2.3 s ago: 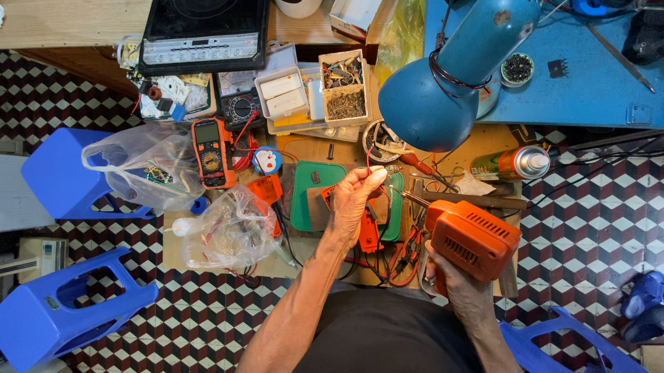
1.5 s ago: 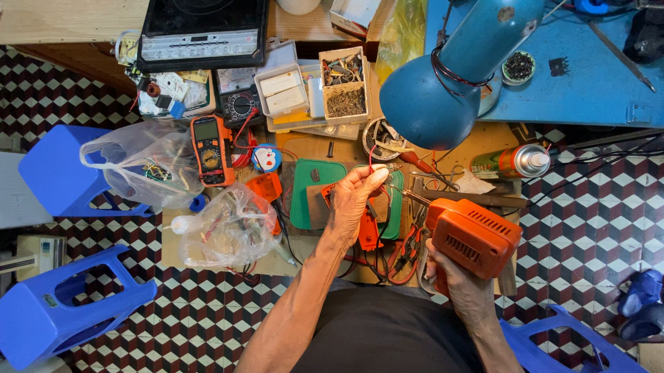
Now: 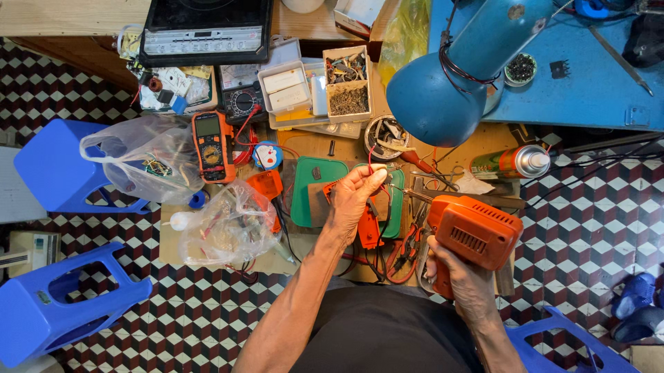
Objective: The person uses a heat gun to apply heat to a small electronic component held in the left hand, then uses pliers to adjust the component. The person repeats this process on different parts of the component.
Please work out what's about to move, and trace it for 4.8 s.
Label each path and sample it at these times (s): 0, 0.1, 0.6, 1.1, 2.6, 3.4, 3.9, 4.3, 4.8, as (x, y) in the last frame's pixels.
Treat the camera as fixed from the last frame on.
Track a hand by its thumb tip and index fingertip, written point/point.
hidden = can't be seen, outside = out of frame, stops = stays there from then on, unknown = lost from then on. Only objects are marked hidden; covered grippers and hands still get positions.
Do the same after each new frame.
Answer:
right hand: (435, 247)/(436, 238) (435, 249)/(436, 237) (434, 249)/(435, 238) (445, 242)/(437, 233) (435, 253)/(443, 234) (436, 254)/(447, 226) (431, 254)/(435, 234) stops

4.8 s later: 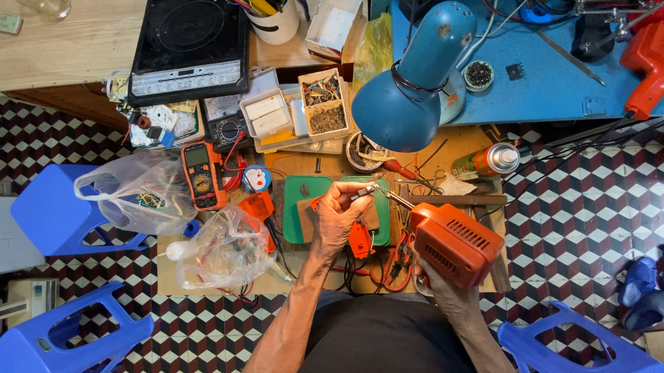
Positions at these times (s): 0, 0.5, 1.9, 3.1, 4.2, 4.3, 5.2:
left hand: (366, 198)/(362, 189) (368, 198)/(365, 188) (369, 198)/(367, 188) (364, 195)/(363, 185) (350, 186)/(359, 195) (351, 186)/(359, 194) (354, 191)/(363, 198)

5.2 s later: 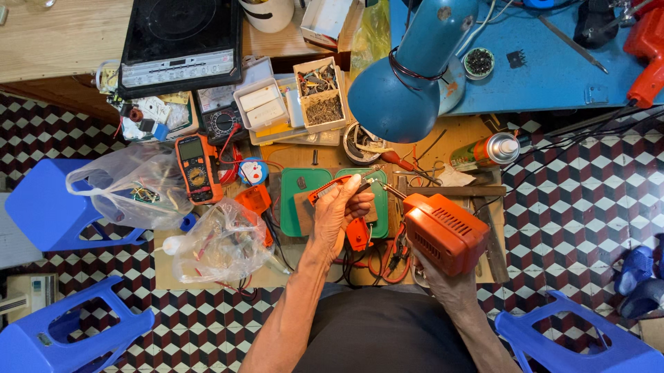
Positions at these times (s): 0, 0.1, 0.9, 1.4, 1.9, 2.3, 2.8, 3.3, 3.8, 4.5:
orange soldering gun: (445, 233) (445, 233) (441, 236) (450, 233) (451, 234) (446, 232) (442, 229) (443, 229) (462, 239) (534, 279)
small black electronic component with wire: (363, 185) (362, 186) (361, 186) (358, 186) (359, 186) (359, 187) (360, 187) (361, 187) (372, 189) (419, 187)
left hand: (352, 183)/(361, 191) (351, 183)/(359, 190) (350, 181)/(358, 189) (347, 182)/(356, 193) (347, 183)/(358, 194) (346, 184)/(360, 193) (348, 184)/(361, 194) (349, 184)/(362, 194) (361, 182)/(368, 192) (414, 190)/(411, 178)
right hand: (411, 254)/(422, 225) (411, 253)/(424, 225) (414, 251)/(415, 227) (415, 253)/(421, 231) (413, 258)/(412, 245) (411, 250)/(410, 242) (407, 245)/(409, 236) (408, 246)/(410, 237) (424, 255)/(425, 238) (484, 270)/(485, 266)

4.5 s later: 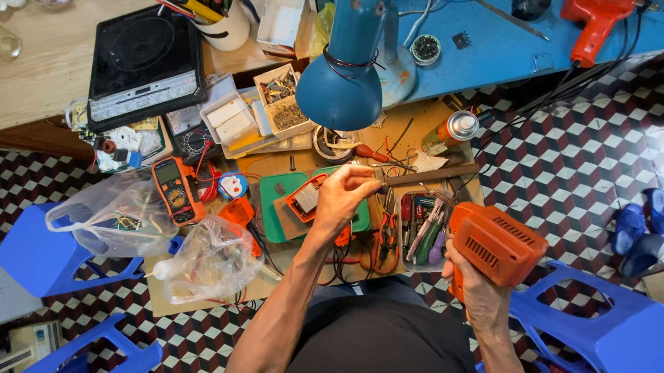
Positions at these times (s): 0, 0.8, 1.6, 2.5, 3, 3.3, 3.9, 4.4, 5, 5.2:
orange soldering gun: (495, 245) (439, 221) (434, 232) (426, 222) (426, 219) (434, 212) (487, 220) (473, 220) (412, 190) (414, 187)
small black electronic component with wire: (379, 176) (323, 186) (318, 183) (315, 180) (314, 178) (313, 176) (333, 191) (338, 197) (299, 215) (300, 214)
left hand: (374, 180)/(370, 169) (310, 192)/(316, 179) (320, 191)/(316, 178) (316, 189)/(311, 182) (316, 188)/(309, 181) (315, 186)/(306, 174) (334, 199)/(329, 187) (336, 203)/(334, 192) (297, 220)/(294, 211) (298, 218)/(295, 210)
right hand: (450, 245)/(451, 241) (406, 239)/(405, 224) (411, 246)/(413, 225) (392, 243)/(400, 214) (400, 237)/(404, 209) (396, 235)/(399, 214) (453, 225)/(442, 221) (440, 227)/(436, 225) (394, 204)/(397, 207) (395, 201)/(396, 207)

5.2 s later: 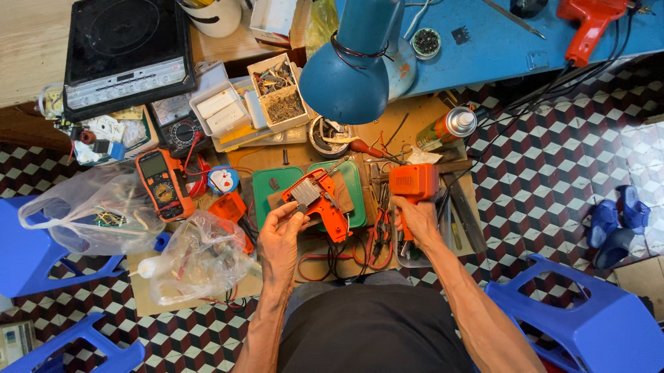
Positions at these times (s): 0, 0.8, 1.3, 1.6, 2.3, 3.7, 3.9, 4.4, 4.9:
orange soldering gun: (413, 184) (414, 178) (426, 192) (445, 205) (440, 247) (415, 264) (418, 263) stops
small black electronic component with wire: (301, 209) (303, 208) (305, 207) (307, 208) (334, 214) (359, 184) (363, 185) (360, 187) (356, 186)
left hand: (298, 214)/(295, 205) (300, 213)/(298, 205) (301, 211)/(299, 202) (303, 213)/(301, 203) (330, 218)/(329, 206) (356, 191)/(353, 180) (359, 193)/(355, 182) (357, 196)/(353, 186) (353, 193)/(348, 184)
right hand: (394, 198)/(394, 204) (395, 191)/(398, 204) (406, 204)/(406, 208) (422, 215)/(418, 214) (423, 250)/(422, 239) (413, 257)/(423, 234) (413, 254)/(421, 236) (409, 258)/(418, 240) (408, 259)/(416, 239)

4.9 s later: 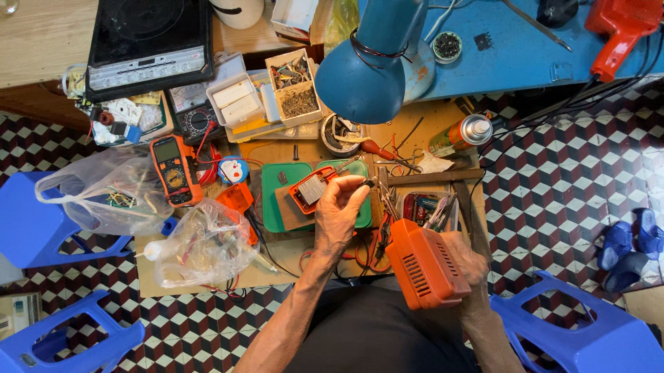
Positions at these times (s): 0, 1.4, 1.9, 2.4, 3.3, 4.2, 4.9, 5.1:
orange soldering gun: (426, 264) (509, 204) (430, 240) (470, 214) (481, 233) (417, 248) stops
small black electronic component with wire: (368, 183) (363, 187) (342, 191) (337, 167) (360, 174) (372, 159) stops
left hand: (365, 190)/(360, 181) (359, 193)/(357, 185) (340, 198)/(336, 186) (335, 171)/(338, 158) (359, 175)/(362, 172) (372, 164)/(371, 157) stops
right hand: (414, 261)/(425, 242) (478, 208)/(483, 188) (415, 237)/(426, 209) (427, 227)/(423, 218) (438, 237)/(445, 221) (432, 232)/(426, 209) stops

